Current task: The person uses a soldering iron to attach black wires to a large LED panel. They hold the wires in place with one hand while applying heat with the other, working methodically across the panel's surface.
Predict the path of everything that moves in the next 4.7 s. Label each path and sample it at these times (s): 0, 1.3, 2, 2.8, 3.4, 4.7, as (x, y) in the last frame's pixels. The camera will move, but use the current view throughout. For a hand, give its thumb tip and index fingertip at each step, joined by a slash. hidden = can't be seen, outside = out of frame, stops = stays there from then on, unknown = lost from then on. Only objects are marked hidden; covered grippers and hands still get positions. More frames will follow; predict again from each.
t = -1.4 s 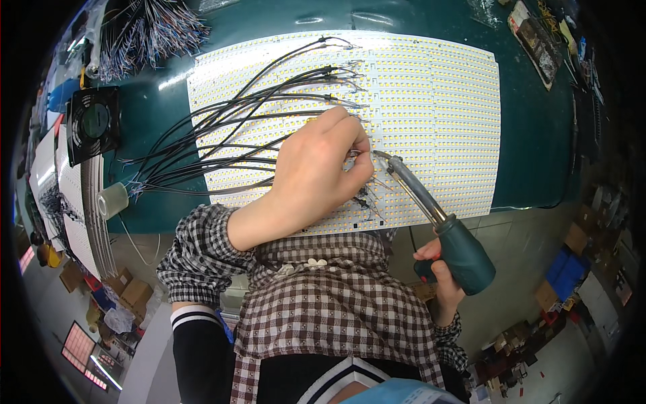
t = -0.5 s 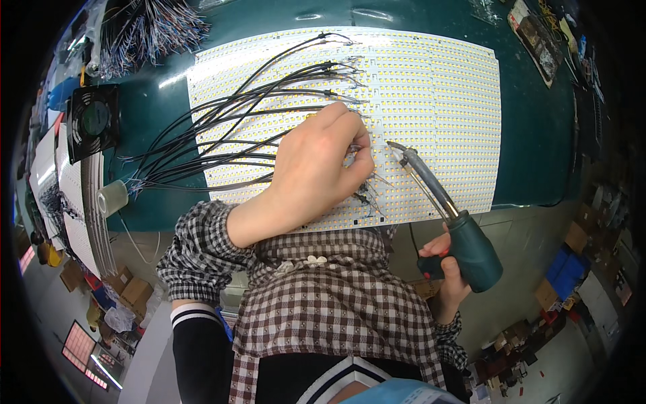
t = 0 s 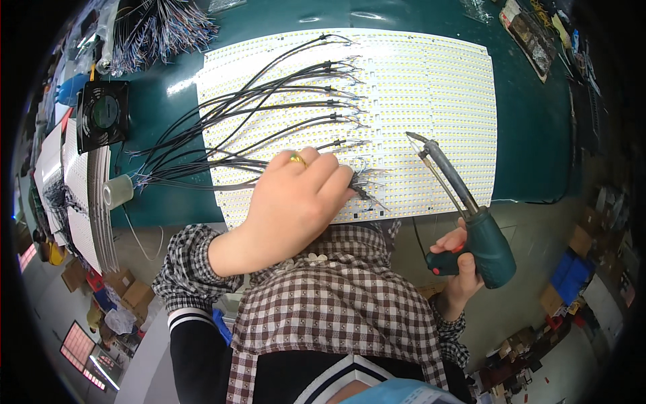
green soldering gun: (479, 224) (473, 229) (458, 235) (450, 234) (459, 232) (487, 234)
left hand: (340, 191)/(345, 172) (362, 164)/(360, 160) (359, 158)/(356, 154) (360, 159)/(357, 155) (360, 158)/(356, 154) (349, 182)/(356, 171)
right hand: (466, 253)/(461, 215) (459, 260)/(457, 220) (444, 266)/(440, 231) (432, 264)/(428, 248) (442, 263)/(443, 226) (472, 264)/(471, 223)

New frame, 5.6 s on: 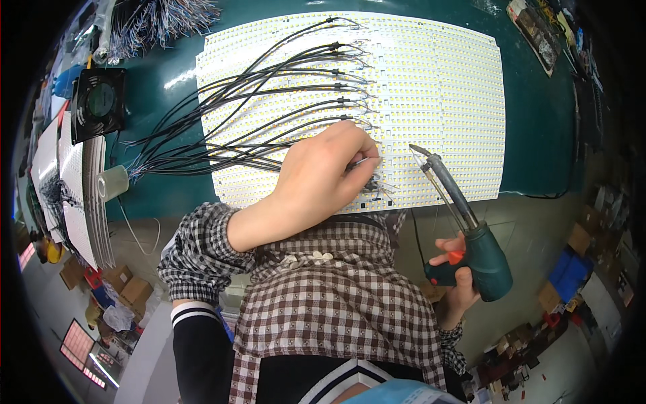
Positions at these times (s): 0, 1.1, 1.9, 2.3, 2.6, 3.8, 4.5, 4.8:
green soldering gun: (478, 238) (463, 241) (465, 240) (467, 239) (481, 198) (506, 160) stops
black wire: (246, 157) (248, 154) (249, 151) (242, 158) (221, 160) (248, 160) stops
black wire: hidden hidden hidden hidden hidden (234, 168) (244, 177) (247, 194)
left hand: (368, 160)/(365, 156) (371, 158)/(369, 155) (370, 159)/(367, 154) (370, 161)/(365, 157) (374, 163)/(369, 156) (325, 165)/(323, 156) (358, 187)/(363, 175) (354, 201)/(359, 186)
right hand: (462, 272)/(457, 232) (445, 271)/(444, 238) unknown

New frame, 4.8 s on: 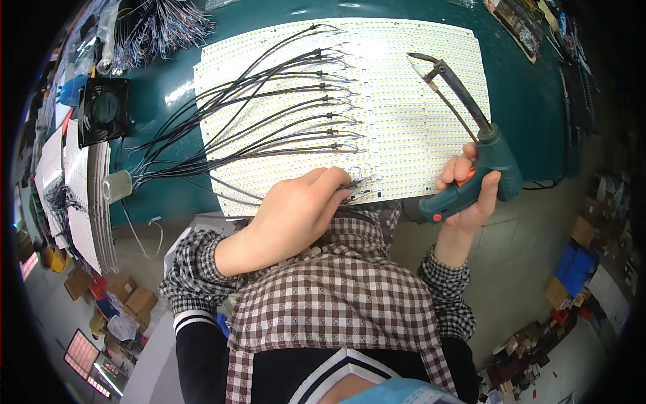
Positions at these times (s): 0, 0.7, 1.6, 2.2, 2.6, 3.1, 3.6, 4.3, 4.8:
green soldering gun: (491, 142) (506, 178) (479, 235) (449, 238) (444, 237) (450, 238) (460, 236) (469, 237) (474, 200)
black wire: (242, 191) (242, 159) (244, 154) (244, 154) (244, 154) (244, 158) stops
left hand: (344, 195)/(347, 181) (347, 174)/(354, 162) (357, 167)/(353, 160) stops
right hand: (503, 176)/(464, 141) (515, 213)/(481, 174) (468, 267)/(459, 230) (429, 269)/(431, 240) (425, 267)/(424, 252) (429, 269)/(433, 237) (443, 266)/(444, 231) (453, 267)/(454, 229) (462, 229)/(456, 204)

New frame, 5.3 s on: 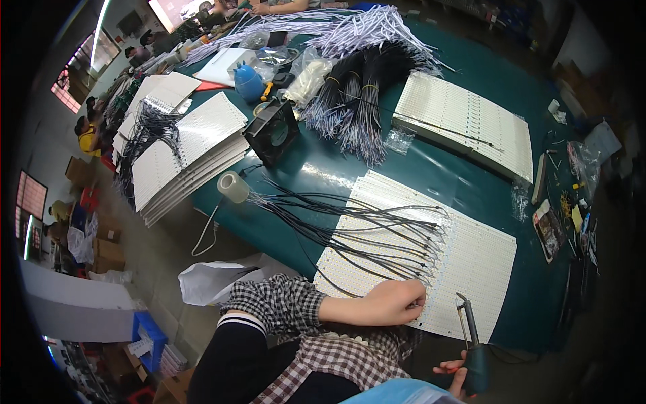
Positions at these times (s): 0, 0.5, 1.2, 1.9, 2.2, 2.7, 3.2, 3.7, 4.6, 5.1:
green soldering gun: (475, 353) (465, 365) (447, 375) (438, 375) (439, 375) (440, 374) (439, 372) (444, 375) (456, 377) (452, 378)
left hand: (419, 309)/(418, 302) (412, 305)/(411, 301) (410, 307)/(411, 304) (409, 308)/(411, 304) (409, 307)/(410, 304) (410, 309)/(411, 305) (411, 309)/(411, 305) (411, 309)/(411, 305) (403, 314)/(409, 310) (404, 314)/(407, 313)
right hand: (462, 368)/(457, 356) (451, 379)/(455, 360) (432, 390)/(433, 373) (420, 388)/(420, 380) (420, 388)/(425, 375) (422, 388)/(428, 373) (418, 386)/(423, 377) (426, 388)/(431, 371) (439, 392)/(444, 374) (434, 394)/(439, 376)

